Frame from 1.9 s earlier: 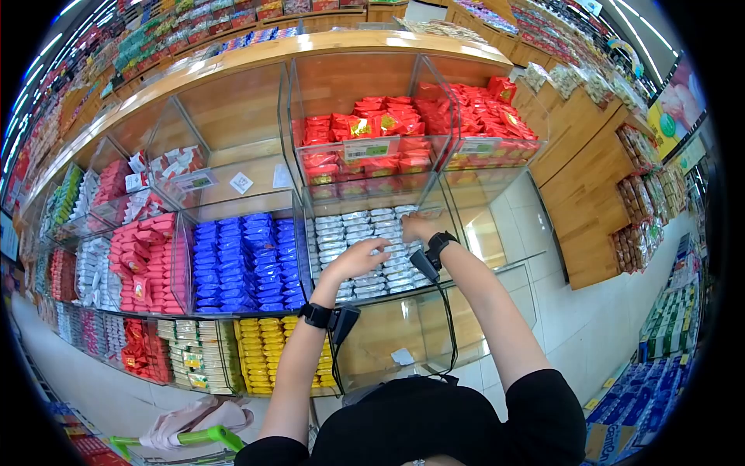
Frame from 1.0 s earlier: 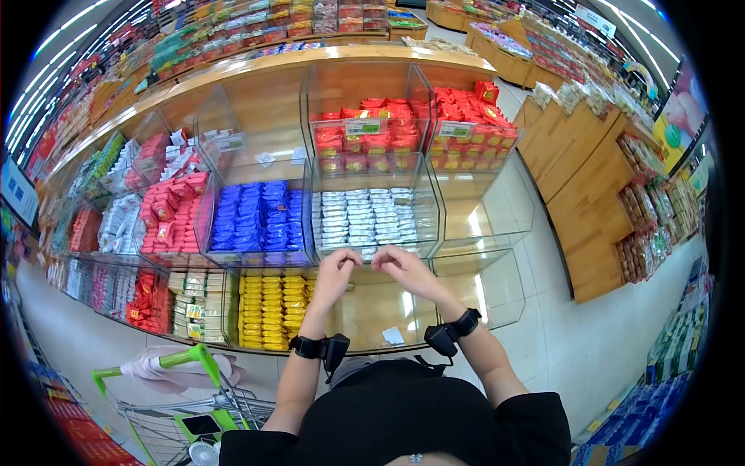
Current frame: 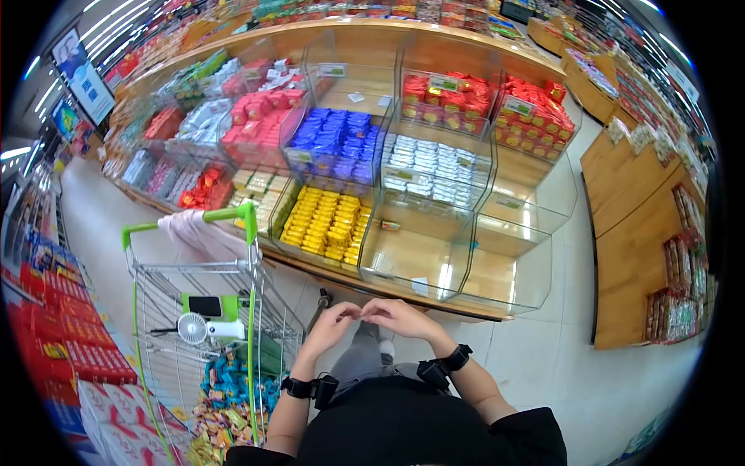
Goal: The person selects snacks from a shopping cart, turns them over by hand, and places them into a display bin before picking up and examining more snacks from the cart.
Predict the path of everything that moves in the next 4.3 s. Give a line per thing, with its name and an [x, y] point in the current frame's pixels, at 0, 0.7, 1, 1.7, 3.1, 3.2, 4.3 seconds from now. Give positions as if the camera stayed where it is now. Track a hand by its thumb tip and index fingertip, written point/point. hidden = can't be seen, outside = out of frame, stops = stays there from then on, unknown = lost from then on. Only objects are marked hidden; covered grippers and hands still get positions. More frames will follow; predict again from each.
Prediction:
left hand: [349, 316]/[359, 309] [290, 349]/[295, 341] [253, 369]/[259, 362] [213, 394]/[216, 388] [240, 342]/[238, 341] [245, 339]/[237, 337] [240, 333]/[239, 335]
right hand: [370, 315]/[364, 311] [306, 345]/[301, 343] [269, 361]/[263, 359] [220, 396]/[218, 395] [224, 379]/[225, 377] [225, 378]/[225, 377] [220, 382]/[220, 380]

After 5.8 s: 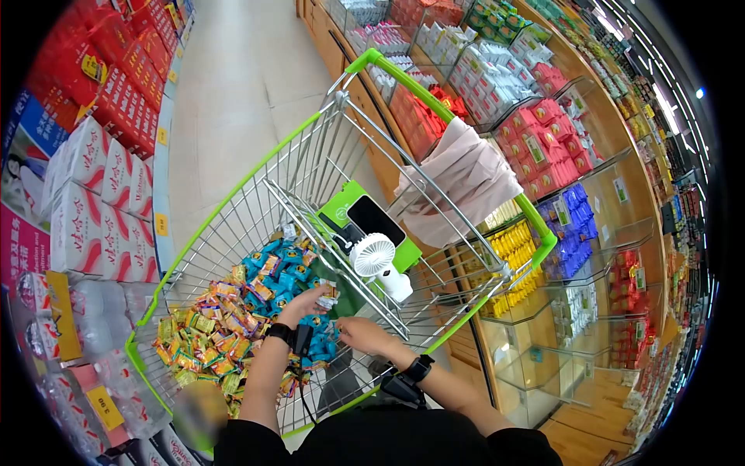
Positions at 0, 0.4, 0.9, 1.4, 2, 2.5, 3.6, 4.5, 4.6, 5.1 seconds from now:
white and yellow snack packet: [326, 292] [327, 314] [326, 354] [387, 402] [441, 405] [445, 414] [437, 413] [461, 411] [466, 415] [478, 417]
white and yellow snack packet: [327, 302] [330, 320] [331, 364] [399, 420] [470, 420] [479, 418] [475, 420] [474, 426] stops
left hand: [328, 285]/[332, 290] [330, 322]/[332, 315] [332, 368]/[328, 351] [390, 416]/[385, 396] [430, 425]/[440, 413] [447, 428]/[434, 393] [429, 426]/[418, 405] [444, 433]/[441, 406] [452, 439]/[448, 410] [467, 444]/[474, 418]
right hand: [341, 334]/[338, 324] [334, 329]/[333, 301] [339, 375]/[326, 350] [419, 422]/[412, 404] [473, 423]/[496, 403] [481, 423]/[505, 400] [479, 426]/[501, 401] [475, 431]/[503, 408] [476, 431]/[505, 409] [479, 426]/[507, 414]

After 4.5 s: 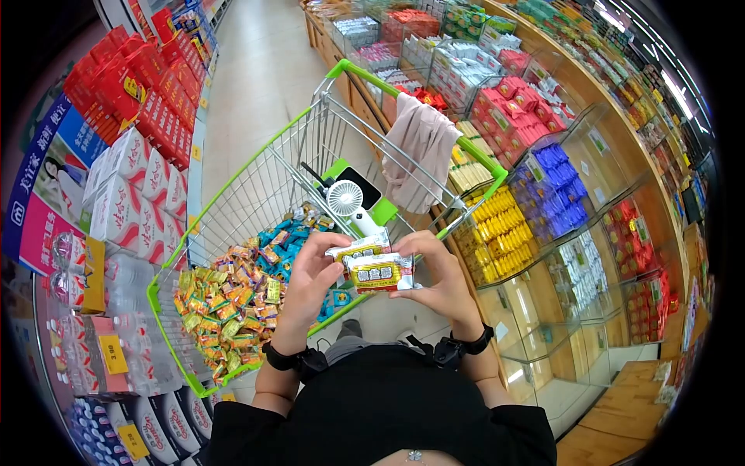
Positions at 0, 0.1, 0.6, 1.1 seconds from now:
left hand: [343, 265]/[343, 240] [350, 272]/[346, 241] [374, 297]/[366, 247] [370, 283]/[364, 248]
right hand: [389, 293]/[401, 250] [391, 293]/[403, 250] [394, 287]/[401, 249] [397, 283]/[412, 226]

